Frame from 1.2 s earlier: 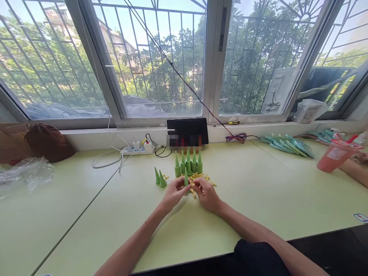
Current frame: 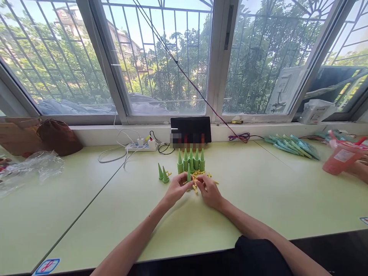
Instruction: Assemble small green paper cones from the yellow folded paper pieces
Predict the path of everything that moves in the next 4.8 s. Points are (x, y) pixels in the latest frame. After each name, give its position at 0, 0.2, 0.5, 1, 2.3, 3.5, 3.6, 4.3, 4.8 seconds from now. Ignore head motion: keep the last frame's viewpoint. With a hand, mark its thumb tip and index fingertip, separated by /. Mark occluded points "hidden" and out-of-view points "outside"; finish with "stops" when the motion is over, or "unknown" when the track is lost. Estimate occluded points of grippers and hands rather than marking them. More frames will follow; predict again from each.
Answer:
small green paper cone: (189, 176) (189, 176) (189, 176) (189, 177) (192, 183) (173, 174) (172, 174) (168, 176) (168, 176)
left hand: (196, 181)/(194, 181) (196, 182)/(194, 181) (197, 183)/(195, 182) (197, 183)/(194, 185) (195, 186)/(195, 187) (176, 174)/(175, 178) (175, 173)/(174, 177) (182, 176)/(186, 173) (189, 182)/(193, 184)
right hand: (197, 181)/(195, 184) (197, 182)/(195, 183) (197, 182)/(196, 184) (197, 182)/(197, 187) (198, 182)/(199, 188) (198, 181)/(201, 189) (198, 181)/(201, 189) (196, 180)/(200, 189) (195, 180)/(198, 189)

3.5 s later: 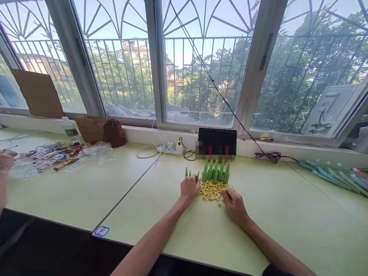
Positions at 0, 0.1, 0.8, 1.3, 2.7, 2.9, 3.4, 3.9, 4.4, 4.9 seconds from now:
small green paper cone: (215, 175) (215, 175) (215, 175) (215, 175) (215, 174) (214, 174) (214, 178) (215, 185) (211, 182) (211, 181)
left hand: (199, 178)/(197, 182) (199, 178)/(197, 181) (207, 181)/(210, 180) (212, 189)/(216, 192) (213, 192)/(217, 196) (212, 191)/(216, 195) (214, 187)/(212, 182) (214, 191)/(211, 193) (213, 187)/(211, 187) (211, 185)/(211, 184)
right hand: (222, 190)/(224, 199) (222, 190)/(223, 200) (220, 188)/(223, 199) (219, 189)/(220, 198) (213, 175)/(211, 172) (214, 174)/(210, 171) (218, 174)/(211, 172) (221, 185)/(214, 182) (221, 185)/(218, 185) (214, 191)/(214, 195)

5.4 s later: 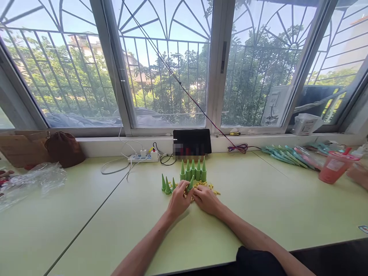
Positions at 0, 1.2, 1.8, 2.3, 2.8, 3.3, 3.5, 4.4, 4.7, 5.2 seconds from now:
left hand: (192, 189)/(192, 189) (193, 190)/(193, 190) (194, 190)/(193, 189) (193, 189)/(193, 188) (191, 186)/(190, 186) (191, 186)/(190, 185) (191, 186)/(190, 186) (190, 181)/(190, 182) (192, 183)/(193, 182) (199, 190)/(197, 188)
right hand: (194, 194)/(195, 199) (193, 197)/(195, 200) (195, 196)/(196, 199) (196, 192)/(195, 197) (194, 193)/(193, 198) (189, 203)/(188, 208) (190, 201)/(189, 206) (197, 188)/(195, 191) (199, 186)/(198, 189) (199, 187)/(197, 189)

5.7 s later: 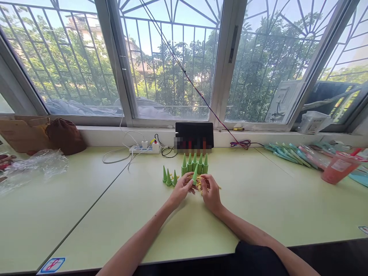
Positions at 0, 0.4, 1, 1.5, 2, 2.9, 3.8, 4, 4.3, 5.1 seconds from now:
small green paper cone: (195, 177) (194, 177) (194, 177) (195, 177) (194, 177) (172, 167) (190, 176) stops
left hand: (197, 179)/(196, 174) (195, 177)/(195, 174) (196, 178)/(195, 175) (197, 180)/(197, 175) (198, 183)/(197, 178) (179, 170)/(174, 164) (195, 180)/(193, 173) stops
right hand: (203, 179)/(200, 179) (200, 179)/(198, 180) (199, 179)/(198, 181) (199, 180)/(198, 182) (198, 181)/(197, 184) (175, 163)/(176, 168) (193, 173)/(195, 178) stops

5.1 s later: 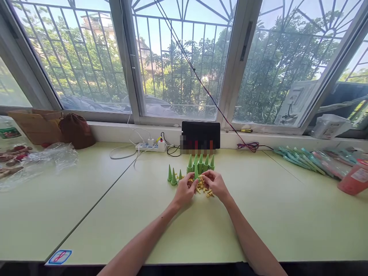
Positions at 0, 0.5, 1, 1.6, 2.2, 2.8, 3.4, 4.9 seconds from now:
right hand: (200, 175)/(202, 177) (200, 177)/(203, 180) (201, 175)/(205, 182) (202, 173)/(207, 183) (200, 176)/(202, 180) (200, 177)/(203, 181) stops

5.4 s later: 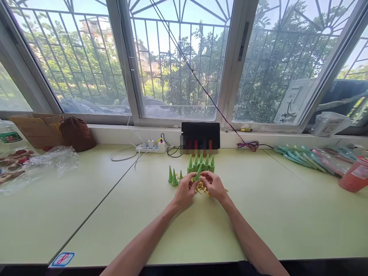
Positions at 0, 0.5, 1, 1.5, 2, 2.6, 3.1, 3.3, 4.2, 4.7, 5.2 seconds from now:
right hand: (200, 177)/(200, 176) (200, 177)/(201, 179) (200, 177)/(201, 180) (200, 177)/(201, 181) (200, 177)/(201, 181) (200, 177)/(201, 181) (200, 177)/(201, 182) (200, 177)/(201, 181) (200, 177)/(201, 182) (200, 177)/(202, 182) (200, 177)/(203, 184)

